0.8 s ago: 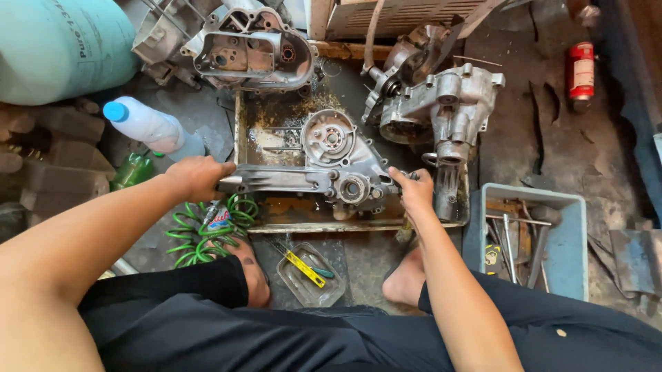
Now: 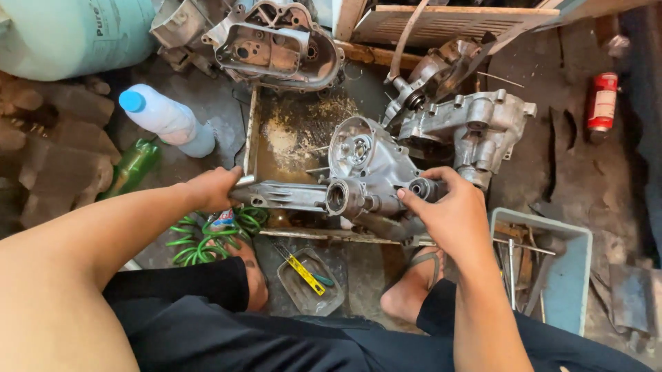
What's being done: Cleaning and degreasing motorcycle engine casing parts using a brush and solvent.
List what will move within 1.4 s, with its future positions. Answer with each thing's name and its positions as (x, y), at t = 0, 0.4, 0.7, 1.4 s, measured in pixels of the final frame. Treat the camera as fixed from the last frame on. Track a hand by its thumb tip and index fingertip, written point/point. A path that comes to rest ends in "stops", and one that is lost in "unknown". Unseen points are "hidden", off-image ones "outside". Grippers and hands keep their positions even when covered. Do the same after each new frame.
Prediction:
silver engine crankcase half with long arm: (357, 181) (363, 160) (364, 149) (350, 136)
left hand: (241, 206)/(236, 181) (253, 191)/(249, 167) (256, 193)/(257, 169) (315, 203)/(320, 153)
right hand: (399, 196)/(418, 181) (403, 170)/(423, 155) (400, 157)/(420, 140) (384, 179)/(380, 147)

